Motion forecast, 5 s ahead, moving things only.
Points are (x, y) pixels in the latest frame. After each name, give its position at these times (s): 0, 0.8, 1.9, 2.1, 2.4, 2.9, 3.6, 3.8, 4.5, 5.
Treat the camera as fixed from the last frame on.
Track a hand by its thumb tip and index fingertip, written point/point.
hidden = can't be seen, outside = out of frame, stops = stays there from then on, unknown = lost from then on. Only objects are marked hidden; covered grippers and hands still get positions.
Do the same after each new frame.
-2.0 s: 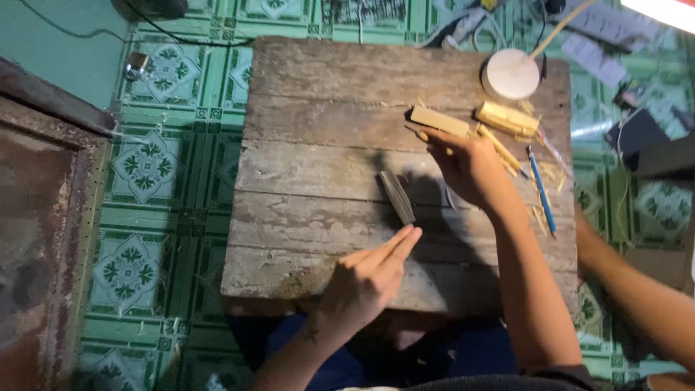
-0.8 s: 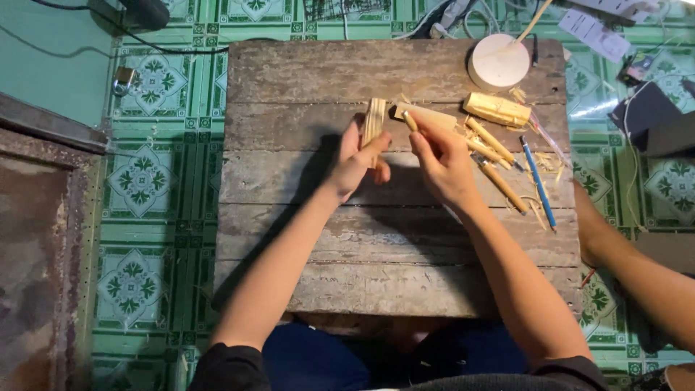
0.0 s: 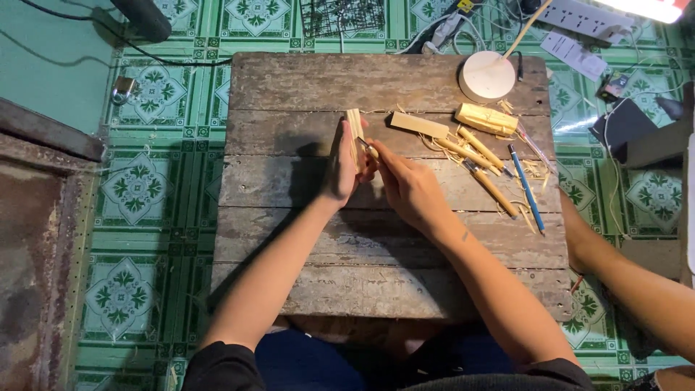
wooden-handled carving gouge: (376, 155) (392, 156) (387, 151) (383, 152) (384, 152) (386, 151) (384, 152) (384, 152) (383, 147) (383, 143)
left hand: (342, 118)/(366, 123) (399, 173)/(387, 128) (357, 136)/(376, 128) (373, 141)/(380, 131) (389, 142)/(385, 138) (389, 137)/(378, 160) (388, 139)/(373, 168) (385, 138)/(375, 169) (386, 133)/(378, 162) (389, 136)/(378, 157)
right hand: (376, 166)/(366, 143) (394, 153)/(377, 157) (393, 162)/(381, 145) (388, 161)/(379, 146) (388, 163)/(380, 153) (389, 166)/(380, 144) (385, 165)/(376, 139) (385, 166)/(377, 137) (382, 171)/(381, 131) (387, 171)/(385, 127)

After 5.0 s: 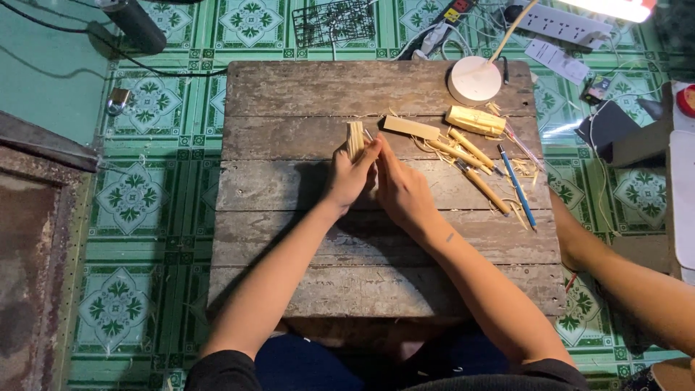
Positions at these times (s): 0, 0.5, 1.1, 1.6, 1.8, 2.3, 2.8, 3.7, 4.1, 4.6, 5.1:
left hand: (382, 141)/(372, 162) (382, 144)/(367, 164) (383, 142)/(373, 166) (379, 147)/(383, 150) (397, 129)/(372, 147) (386, 147)/(378, 167) (391, 127)/(360, 145) (388, 136)/(355, 149) (384, 143)/(391, 157) (393, 135)/(384, 164) (394, 141)/(381, 173)

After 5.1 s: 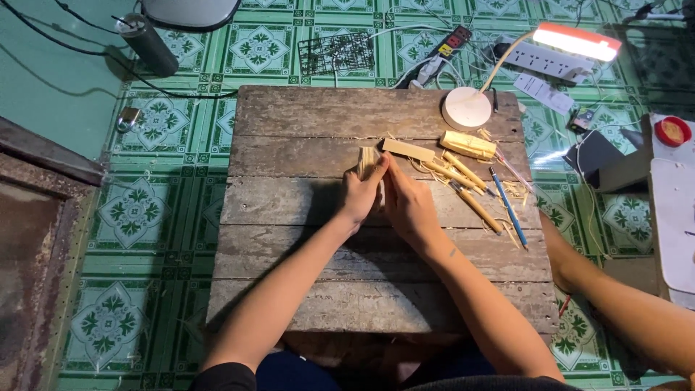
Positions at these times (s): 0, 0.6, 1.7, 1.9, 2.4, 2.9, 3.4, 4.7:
small grooved wood block: (367, 167) (380, 175) (375, 225) (375, 251) stops
wooden-handled carving gouge: hidden (418, 159) (451, 270) (452, 285) (423, 287) (402, 275) (398, 271) (393, 273)
left hand: (395, 157)/(382, 188) (401, 175)/(384, 194) (379, 222)/(369, 195) (378, 248)/(371, 222) (395, 289)/(371, 225) (389, 281)/(374, 220) (387, 275)/(371, 221) (387, 272)/(367, 220)
right hand: (386, 179)/(381, 149) (410, 161)/(418, 146) (453, 285)/(447, 256) (452, 298)/(457, 289) (435, 310)/(427, 279) (408, 290)/(400, 262) (408, 293)/(396, 263) (405, 302)/(394, 261)

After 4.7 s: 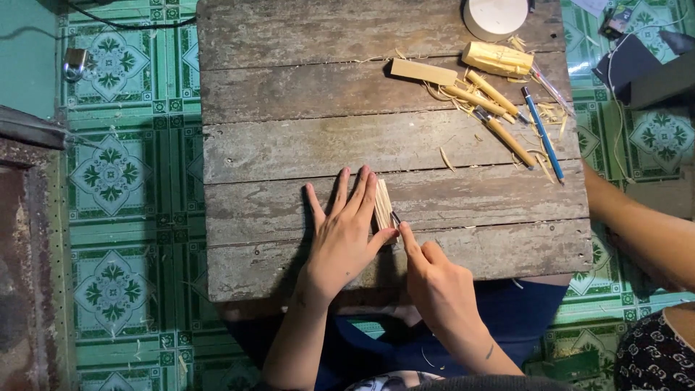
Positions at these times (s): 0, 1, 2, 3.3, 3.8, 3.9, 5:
wooden-handled carving gouge: (405, 234) (402, 229) (399, 223) (398, 215) (405, 203) (404, 208) (404, 222)
right hand: (418, 264)/(406, 222) (411, 256)/(402, 219) (406, 241)/(392, 211) (404, 228)/(390, 198) (411, 222)/(401, 188) (411, 227)/(399, 194) (412, 236)/(398, 209)

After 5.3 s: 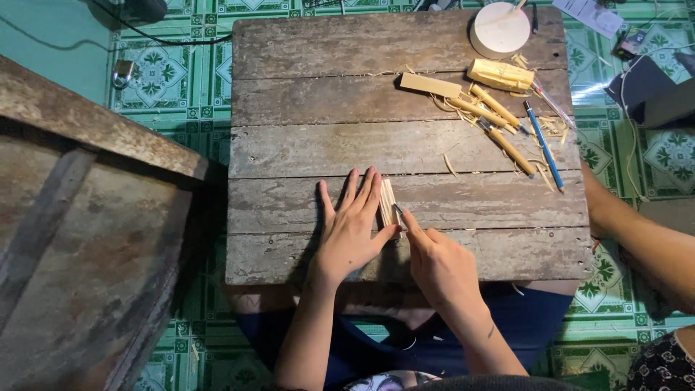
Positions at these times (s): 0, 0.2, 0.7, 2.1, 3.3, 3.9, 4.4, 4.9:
wooden-handled carving gouge: (407, 224) (405, 224) (402, 220) (401, 216) (411, 225) (415, 222) (435, 220) (412, 223)
left hand: (395, 226)/(379, 173) (395, 227)/(379, 174) (392, 226)/(380, 173) (393, 230)/(380, 178) (403, 224)/(376, 174) (407, 225)/(379, 171) (415, 232)/(380, 169) (404, 225)/(379, 169)
right hand: (413, 239)/(401, 210) (412, 242)/(401, 212) (416, 248)/(401, 208) (405, 237)/(397, 201) (417, 245)/(413, 213) (423, 241)/(414, 212) (442, 241)/(433, 209) (422, 242)/(413, 211)

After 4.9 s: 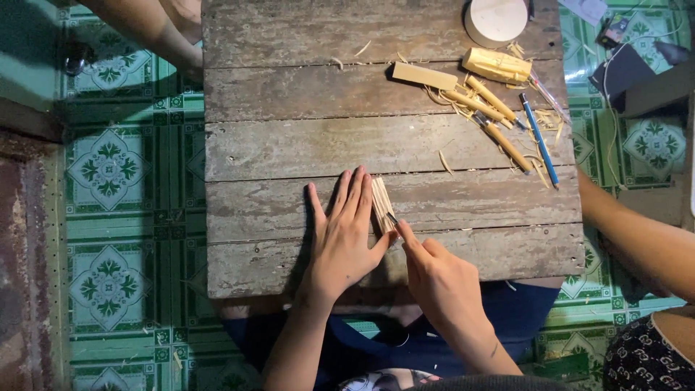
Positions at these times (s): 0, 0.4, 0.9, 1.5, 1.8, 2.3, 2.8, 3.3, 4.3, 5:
wooden-handled carving gouge: (401, 231) (396, 232) (395, 232) (394, 232) (393, 231) (395, 225) (395, 225) (402, 225) (393, 218) (402, 229)
right hand: (411, 251)/(403, 219) (411, 260)/(398, 221) (410, 258)/(397, 219) (407, 261)/(396, 220) (410, 257)/(395, 217) (400, 244)/(392, 212) (395, 240)/(389, 210) (410, 243)/(397, 214) (397, 237)/(393, 204) (409, 243)/(398, 214)

